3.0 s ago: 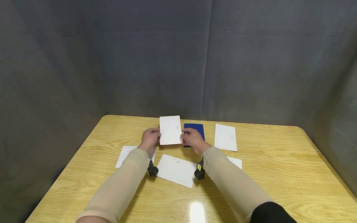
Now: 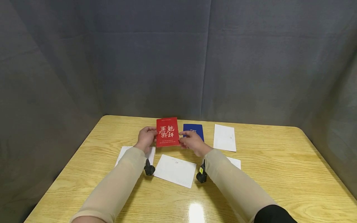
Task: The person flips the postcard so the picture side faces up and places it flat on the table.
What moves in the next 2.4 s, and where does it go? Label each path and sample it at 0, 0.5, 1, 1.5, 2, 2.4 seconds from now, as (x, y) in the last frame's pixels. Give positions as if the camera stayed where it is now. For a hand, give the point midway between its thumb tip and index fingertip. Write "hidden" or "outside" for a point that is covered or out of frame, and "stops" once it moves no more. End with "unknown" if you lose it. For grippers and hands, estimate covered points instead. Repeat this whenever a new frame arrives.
left hand: (159, 129) (160, 132) (160, 131) (160, 129) (161, 128) (169, 126)
right hand: (180, 136) (180, 139) (180, 137) (179, 137) (184, 135) (195, 131)

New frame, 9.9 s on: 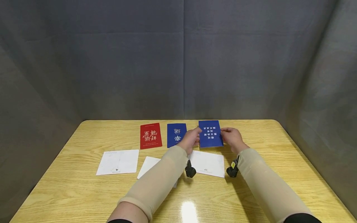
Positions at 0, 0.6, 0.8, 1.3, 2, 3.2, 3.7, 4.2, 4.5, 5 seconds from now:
white postcard with small logo: (206, 164) (206, 164) (206, 164) (206, 164) (206, 164) (206, 164) (206, 164) (209, 161) (211, 162) (213, 163)
left hand: (200, 130) (199, 129) (200, 129) (199, 130) (199, 134) (187, 145) (189, 146) (192, 145) (194, 147) (196, 155)
right hand: (219, 130) (220, 133) (219, 134) (219, 135) (221, 141) (229, 157) stops

